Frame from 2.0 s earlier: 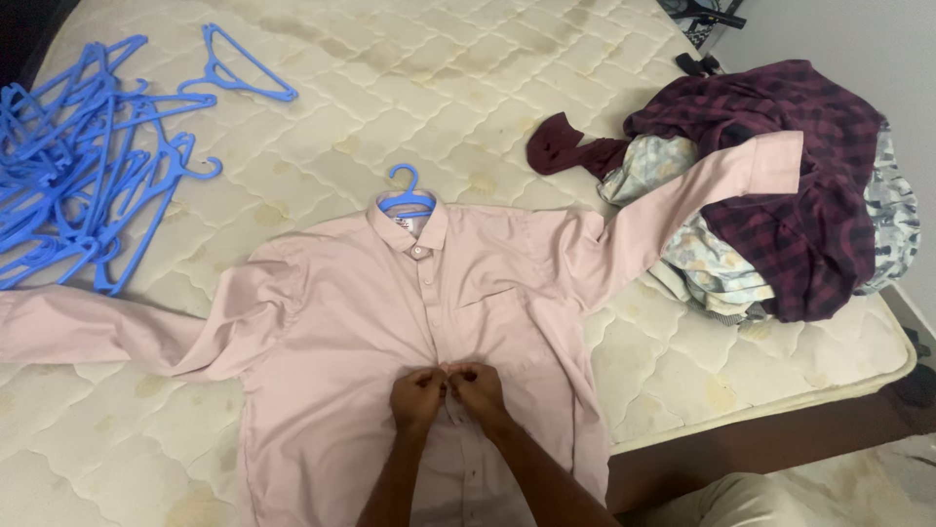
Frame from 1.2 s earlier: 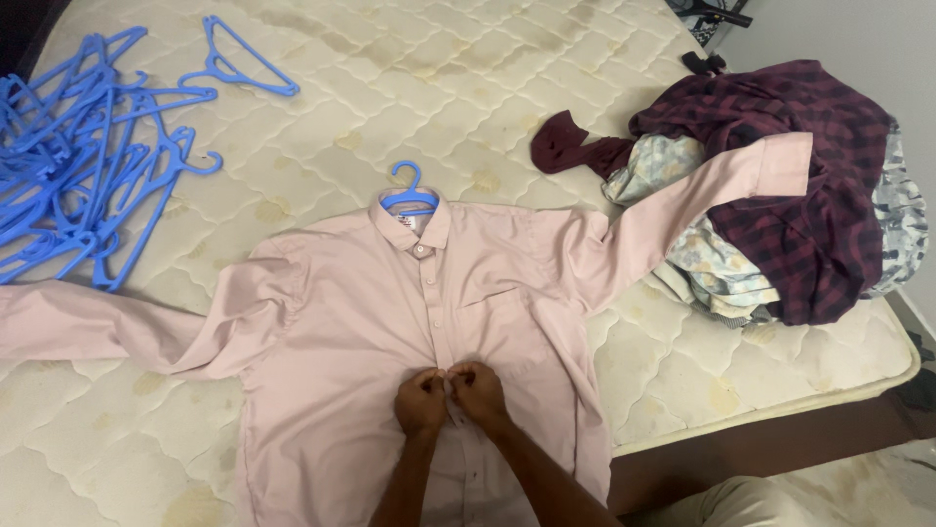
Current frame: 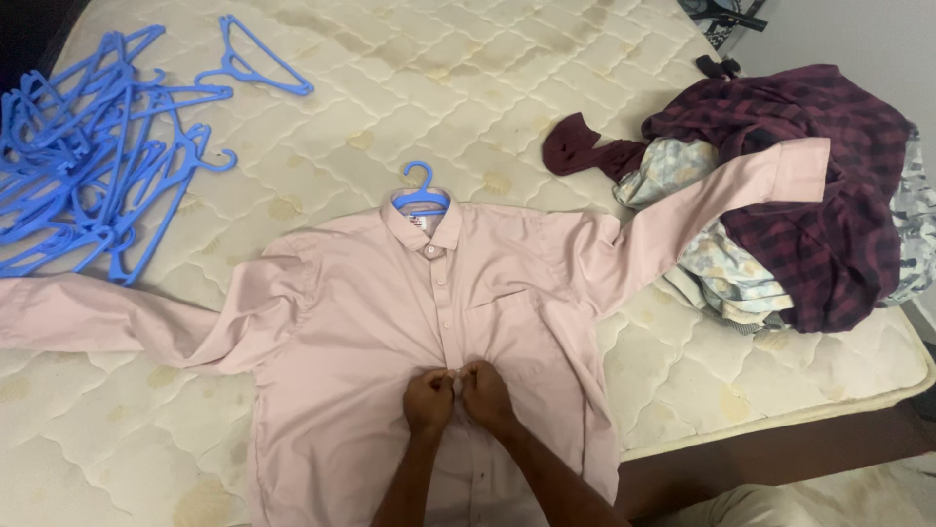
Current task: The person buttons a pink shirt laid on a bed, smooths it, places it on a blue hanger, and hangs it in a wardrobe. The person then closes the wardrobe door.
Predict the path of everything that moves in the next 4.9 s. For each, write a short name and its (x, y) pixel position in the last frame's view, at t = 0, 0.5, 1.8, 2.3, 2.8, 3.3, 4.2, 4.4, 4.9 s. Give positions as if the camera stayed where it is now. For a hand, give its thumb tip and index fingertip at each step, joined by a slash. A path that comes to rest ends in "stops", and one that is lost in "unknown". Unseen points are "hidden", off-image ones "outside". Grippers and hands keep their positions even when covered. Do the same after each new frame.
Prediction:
pink long-sleeved shirt: (439, 359) (439, 363) (440, 404) (441, 396) (441, 392) stops
left hand: (452, 371)/(448, 373) (456, 384)/(446, 378) (469, 456)/(471, 454) (467, 446)/(469, 448) (465, 445)/(469, 443) (458, 439)/(467, 446) (466, 447)/(462, 443) (465, 449)/(462, 446) (462, 476)/(470, 483)
right hand: (466, 372)/(466, 374) (468, 376)/(463, 377) (492, 455)/(500, 446) (485, 452)/(484, 453) (479, 452)/(481, 448) (480, 452)/(478, 453) (481, 444)/(480, 450) (481, 445)/(480, 448) (492, 466)/(489, 454)

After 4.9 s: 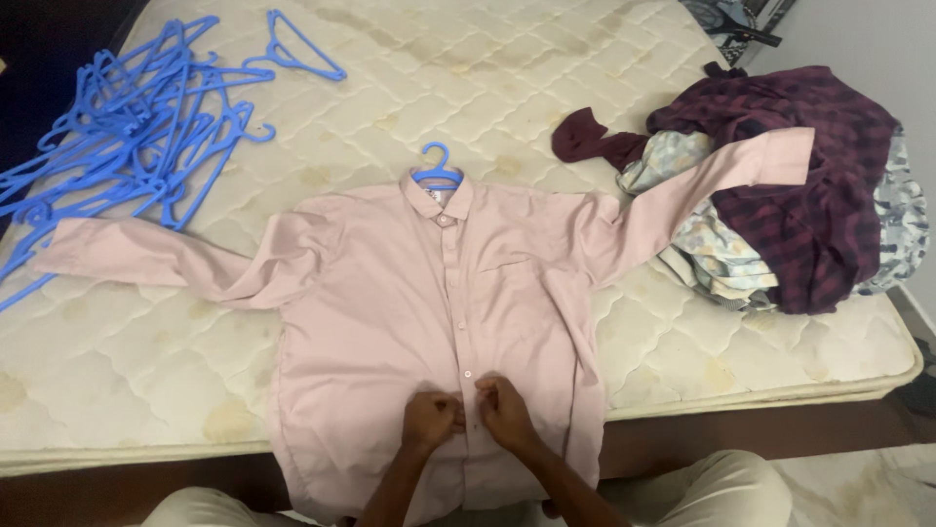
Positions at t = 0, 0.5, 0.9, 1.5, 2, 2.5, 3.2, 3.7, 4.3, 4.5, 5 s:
pink long-sleeved shirt: (443, 325) (437, 324) (435, 329) (435, 327) (435, 328) (434, 327) (440, 329) (441, 327) (443, 313) (443, 313) (436, 284)
left hand: (457, 397)/(463, 406) (464, 424)/(471, 421) (468, 426)/(464, 430) (462, 425)/(465, 431) (460, 425)/(465, 427) (459, 421)/(465, 427) (467, 422)/(465, 430) (467, 420)/(466, 427) (440, 376)/(435, 381) (383, 313)/(368, 315) (338, 204)/(327, 182)
right hand: (484, 397)/(482, 386) (462, 436)/(466, 416) (485, 422)/(485, 419) (480, 424)/(482, 420) (479, 426)/(475, 428) (480, 419)/(473, 427) (471, 424)/(481, 430) (478, 422)/(482, 428) (497, 377)/(501, 379) (529, 306)/(534, 309) (515, 197)/(525, 174)

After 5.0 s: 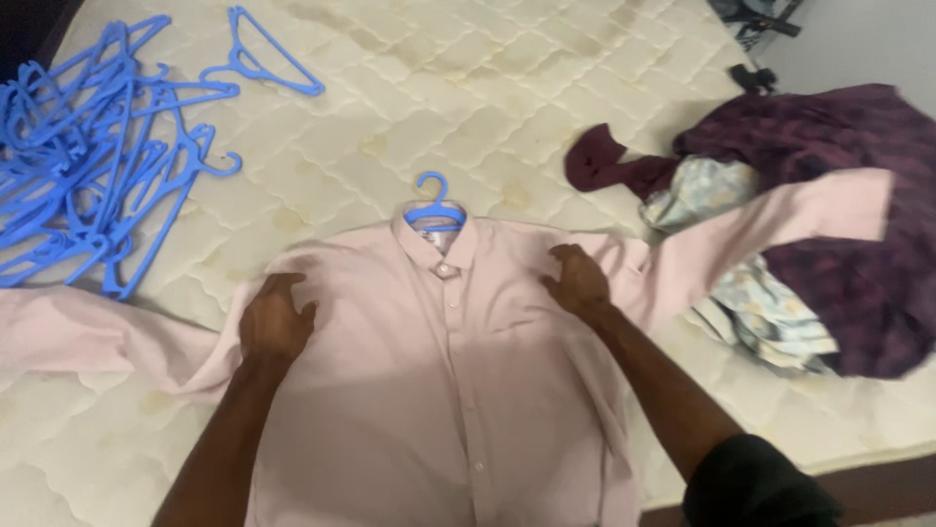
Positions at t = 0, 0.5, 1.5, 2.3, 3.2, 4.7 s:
pink long-sleeved shirt: (443, 395) (446, 373) (424, 285) (436, 362) (437, 409) (446, 423)
blue plastic hanger: (434, 211) (434, 211) (401, 121) (426, 164) stops
left hand: (314, 303)/(299, 274) (329, 268)/(313, 224) (319, 179)/(284, 136) outside/(379, 487) outside outside
right hand: (541, 278)/(554, 247) (529, 247)/(532, 205) (494, 184)/(515, 136) (527, 496)/(549, 442) outside outside

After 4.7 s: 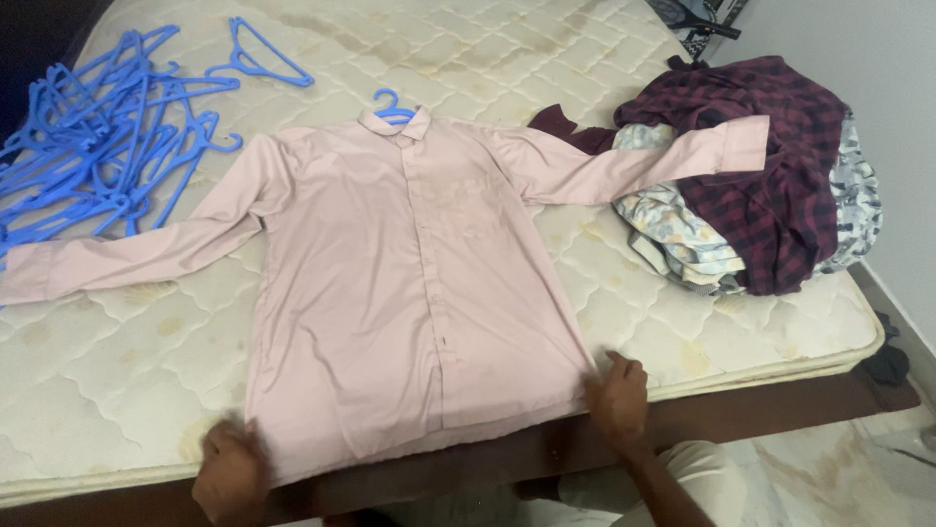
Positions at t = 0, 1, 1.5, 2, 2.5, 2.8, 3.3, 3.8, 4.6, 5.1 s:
left hand: (253, 422)/(233, 426) (426, 440)/(427, 422) (455, 430)/(456, 420) (428, 380)/(426, 366) (440, 342)/(438, 337) (442, 337)/(445, 340) stops
right hand: (584, 367)/(606, 351) (448, 392)/(464, 358) (470, 375)/(473, 369) (442, 348)/(460, 331) (452, 341)/(456, 341) (449, 334)/(454, 334) (453, 340)/(458, 340) (451, 345)/(460, 335) (458, 340)/(460, 341) (455, 336)/(455, 341)

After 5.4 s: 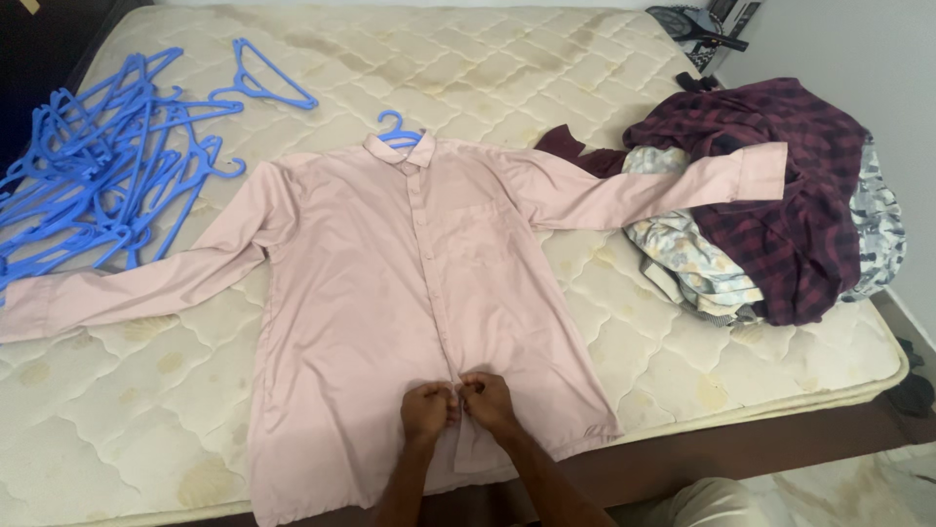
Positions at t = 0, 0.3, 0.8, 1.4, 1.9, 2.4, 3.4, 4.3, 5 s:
pink long-sleeved shirt: (418, 309) (419, 312) (420, 314) (418, 313) (419, 317) (419, 317) (419, 365) (428, 402) (430, 376)
left hand: (443, 391)/(452, 390) (444, 387)/(450, 390) (451, 388)/(445, 390) (444, 389)/(442, 389) (450, 391)/(456, 402) (416, 394)/(410, 391) (239, 470)/(216, 485) (220, 445)/(208, 446) (330, 338)/(309, 306)
right hand: (461, 387)/(459, 390) (466, 380)/(459, 392) (455, 386)/(458, 391) (455, 389)/(460, 392) (462, 390)/(460, 394) (468, 398)/(477, 376) (602, 450)/(621, 422) (599, 424)/(612, 416) (498, 326)/(496, 287)

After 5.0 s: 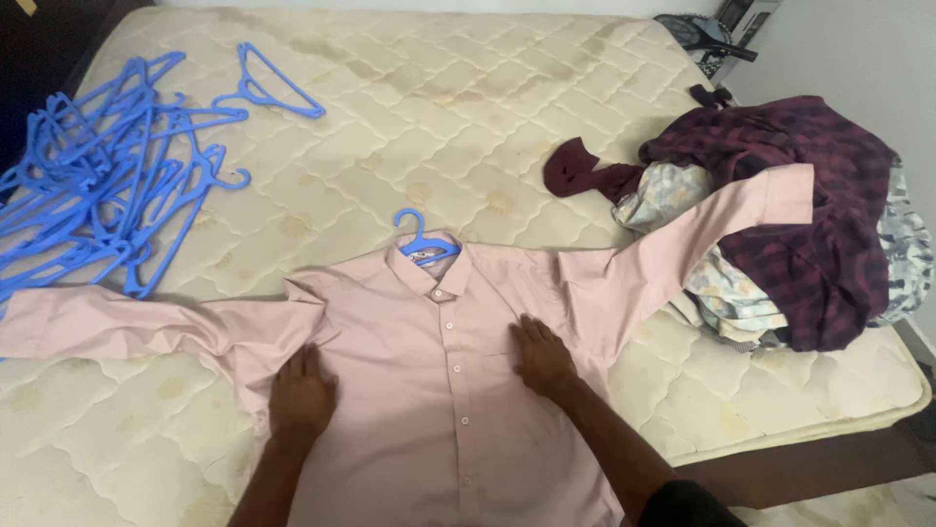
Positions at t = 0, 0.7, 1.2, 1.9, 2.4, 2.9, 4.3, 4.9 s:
pink long-sleeved shirt: (442, 422) (441, 384) (440, 354) (440, 354) (441, 349) (451, 343) stops
blue plastic hanger: (423, 243) (426, 230) (427, 228) (436, 217) (431, 215) (435, 202) stops
left hand: (333, 382)/(310, 347) (386, 304)/(321, 260) (401, 299)/(341, 263) (399, 296)/(344, 262) (421, 278)/(375, 240) (429, 275)/(423, 245) (332, 275)/(320, 260) (388, 286)/(381, 263)
right hand: (516, 368)/(514, 325) (459, 249)/(463, 233) (433, 244)/(432, 216) (447, 236)/(447, 216) (449, 233)/(441, 214) (467, 252)/(472, 230) (501, 244)/(534, 219) (506, 267)/(520, 247)

